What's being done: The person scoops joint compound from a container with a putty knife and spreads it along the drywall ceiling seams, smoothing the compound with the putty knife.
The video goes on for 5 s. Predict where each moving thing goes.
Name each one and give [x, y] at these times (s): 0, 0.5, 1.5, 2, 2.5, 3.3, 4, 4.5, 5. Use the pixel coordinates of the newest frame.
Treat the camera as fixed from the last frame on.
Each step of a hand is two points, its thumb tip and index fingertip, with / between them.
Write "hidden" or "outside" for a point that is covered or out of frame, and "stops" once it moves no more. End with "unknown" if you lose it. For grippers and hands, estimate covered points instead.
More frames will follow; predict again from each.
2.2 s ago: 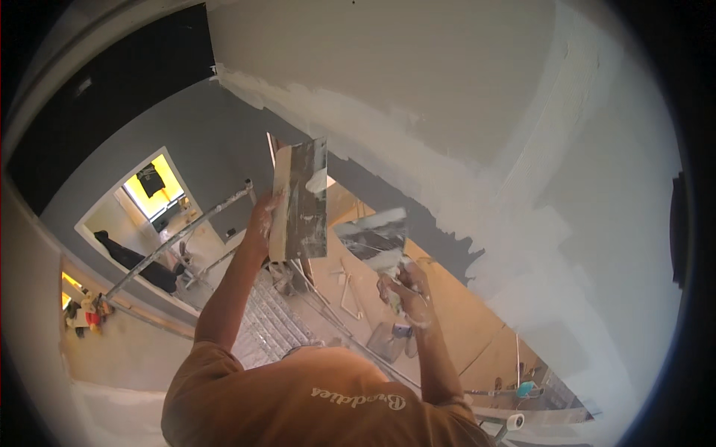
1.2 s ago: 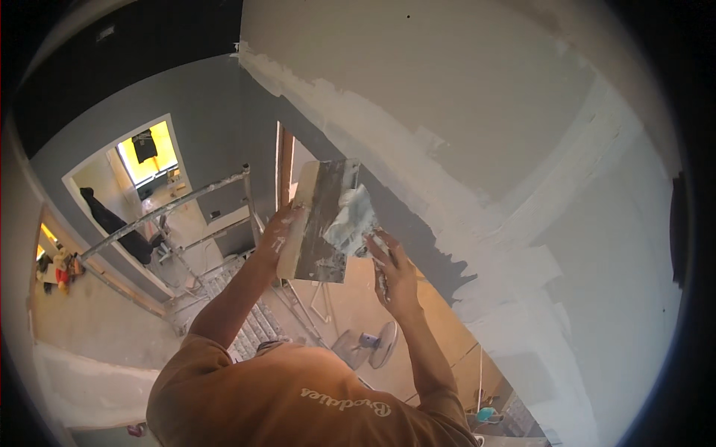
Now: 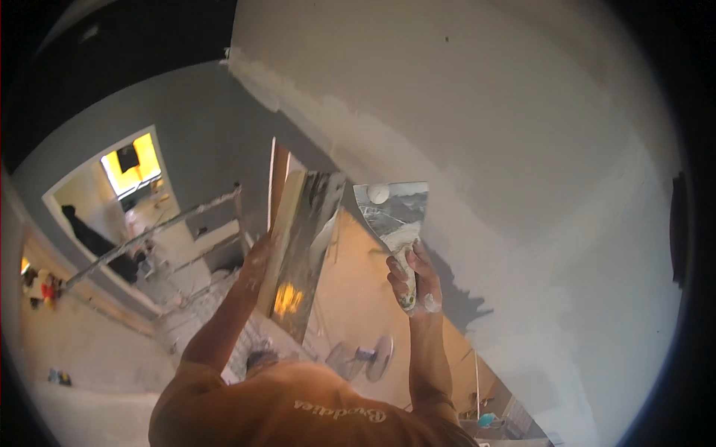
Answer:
putty knife with flared metal blade: [395, 221] outside [478, 7] [531, 34] outside [477, 5] [583, 77] [640, 148] [421, 219]
wide rectangular scraper with cream grip: [302, 253] [287, 220] [325, 243] [340, 266] [286, 244] [323, 241] [369, 272] [391, 281] [393, 229]
left hand: [271, 237]/[282, 223] [270, 211]/[282, 200] [310, 230]/[322, 223] [324, 252]/[336, 245] [269, 236]/[282, 229] [306, 226]/[322, 220] [356, 256]/[370, 250] [374, 269]/[392, 258] [380, 214]/[399, 205]
right hand: [413, 250]/[404, 234] outside [532, 18]/[494, 4] [580, 62]/[545, 37] outside [526, 15]/outside [620, 109]/[597, 81] [669, 190]/[650, 151] [486, 254]/[458, 223]

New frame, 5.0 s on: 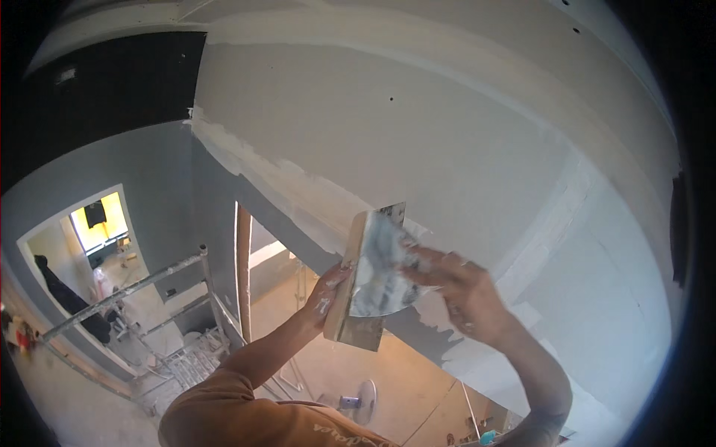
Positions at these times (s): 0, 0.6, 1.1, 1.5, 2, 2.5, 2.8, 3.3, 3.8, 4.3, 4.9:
putty knife with flared metal blade: [386, 268] [367, 279] [410, 254] [417, 268] [396, 252] [420, 66] [391, 45] [454, 69] [539, 116] [586, 156] [385, 46]
wide rectangular scraper with cream grip: [362, 279] [285, 218] [336, 268] [307, 228] [340, 225] [323, 271] [315, 278] [319, 284] [357, 303] [363, 317] [296, 277]
left hand: [349, 267]/[366, 256] [272, 226]/[264, 207] [315, 264]/[314, 244] [284, 230]/[283, 212] [322, 242]/[314, 217] [311, 269]/[311, 254] [303, 274]/[301, 266] [307, 280]/[306, 272] [343, 299]/[342, 285] [347, 310]/[345, 301] [284, 273]/[281, 266]
right hand: [451, 290]/[421, 267] [389, 311]/[386, 297] [400, 295]/[399, 273] [413, 313]/[412, 287] [407, 286]/[403, 270] [468, 82]/[438, 64] [429, 52]/[401, 41] [499, 82]/[469, 66] [587, 140]/[552, 114] [614, 184]/[590, 154] [424, 52]/[397, 43]

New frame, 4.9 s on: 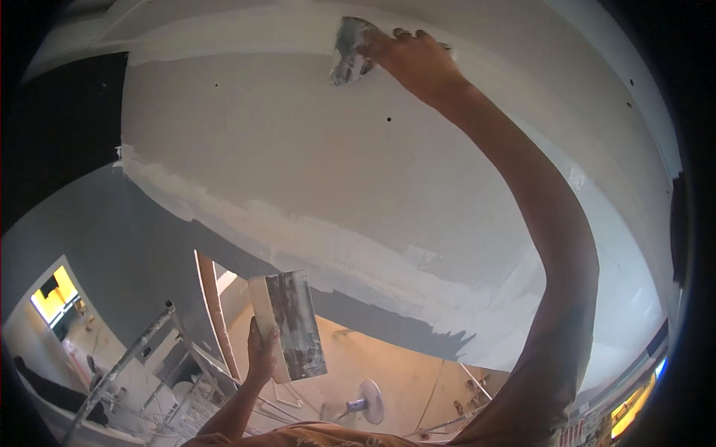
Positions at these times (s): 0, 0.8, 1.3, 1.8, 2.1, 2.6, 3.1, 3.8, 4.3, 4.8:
putty knife with flared metal blade: [354, 50] [300, 40] [466, 83] [565, 149] [578, 164] [476, 336] [521, 321] [529, 166] [540, 139] [587, 183]
wide rectangular scraper with cream grip: [289, 326] [264, 319] [308, 321] [398, 344] [422, 350] [440, 325] [426, 253] [417, 311] [397, 325] [400, 328]
left hand: [275, 327]/[268, 319] [249, 321]/[238, 305] [294, 323]/[287, 301] [385, 347]/[377, 324] [408, 353]/[400, 330] [425, 329]/[426, 309] [409, 271]/[390, 241] [403, 317]/[395, 300] [386, 329]/[378, 309] [387, 330]/[380, 311]
right hand: [402, 56]/[369, 46] [344, 44]/[316, 38] [514, 103]/[482, 82] [593, 169]/[578, 152] [606, 187]/[592, 170] [520, 339]/[499, 334] [522, 356]/[521, 343] [565, 200]/[550, 176] [572, 161]/[556, 145] [615, 210]/[600, 189]

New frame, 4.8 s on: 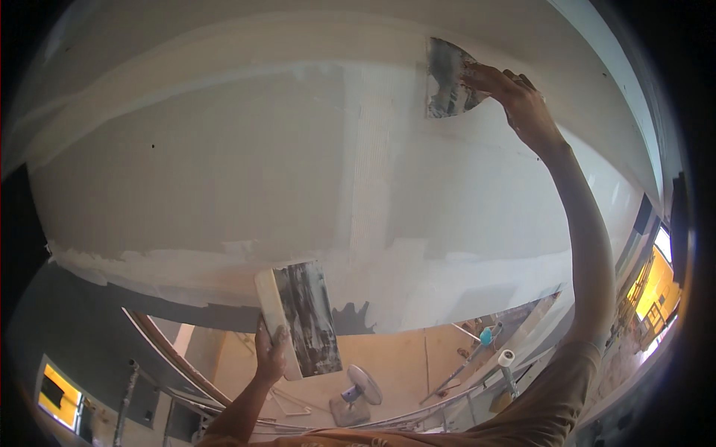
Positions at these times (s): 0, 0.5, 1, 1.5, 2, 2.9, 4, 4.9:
putty knife with flared metal blade: [452, 78] [515, 162] [449, 248] [273, 59] [477, 88] outside outside [492, 429]
wide rectangular scraper with cream grip: [299, 320] [327, 319] [326, 333] [282, 345] [309, 350] [355, 418] [353, 436] [484, 418]
left hand: [282, 327]/[272, 309] [307, 321]/[304, 302] [307, 334]/[309, 309] [265, 345]/[265, 322] [289, 345]/[294, 323] [353, 409]/[360, 405] [353, 429]/[349, 427] [478, 409]/[480, 413]
right hand: [508, 93]/[472, 77] [543, 201]/[526, 177] [485, 281]/[460, 257] [327, 48]/[294, 42] [537, 129]/[492, 97] outside outside outside/[499, 438]

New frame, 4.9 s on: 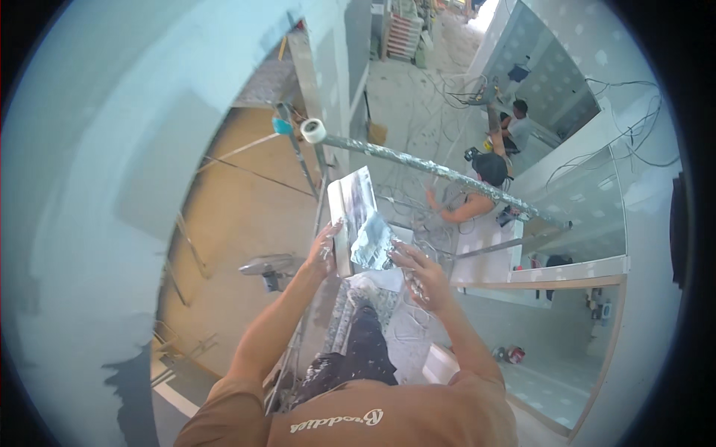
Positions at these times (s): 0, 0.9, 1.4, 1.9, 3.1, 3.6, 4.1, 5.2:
putty knife with flared metal blade: [374, 245] [305, 295] [262, 283] [264, 308] [252, 331] [241, 332] hidden [301, 354]
wide rectangular scraper with cream grip: [355, 218] [289, 303] [265, 321] [262, 340] [255, 361] [249, 363] [251, 356] [180, 378]
left hand: [336, 221]/[345, 217] [265, 305]/[281, 293] [245, 325]/[257, 307] [242, 342]/[259, 325] [233, 366]/[248, 346] [228, 371]/[237, 355] [229, 363]/[234, 354] [181, 396]/[175, 381]
right hand: [408, 270]/[393, 250] [304, 312]/[298, 297] unknown

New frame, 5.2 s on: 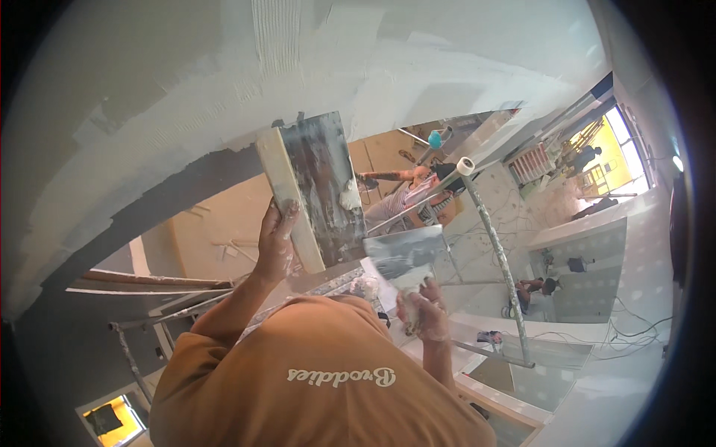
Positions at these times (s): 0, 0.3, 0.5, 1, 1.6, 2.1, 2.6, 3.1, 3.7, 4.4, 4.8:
putty knife with flared metal blade: [406, 260] [363, 222] [350, 191] [300, 164] [299, 111] hidden hidden hidden hidden hidden hidden
wide rectangular scraper with cream grip: [313, 192] [289, 181] [281, 189] [243, 172] [157, 135] [220, 183] [236, 204] [221, 208] [198, 220] [198, 232] [216, 216]
left hand: [294, 203]/[298, 191] [274, 204]/[273, 183] [265, 216]/[263, 191] [204, 179]/[218, 166] [149, 181]/[139, 158] [194, 217]/[183, 194] [218, 225]/[210, 210] [203, 230]/[195, 213] [183, 241]/[179, 223] [183, 252]/[175, 233] [196, 234]/[193, 215]
right hand: [416, 293]/[414, 275] [380, 258]/[375, 237] [372, 230]/[365, 209] [382, 182]/[336, 167] [359, 147]/[335, 140] unknown

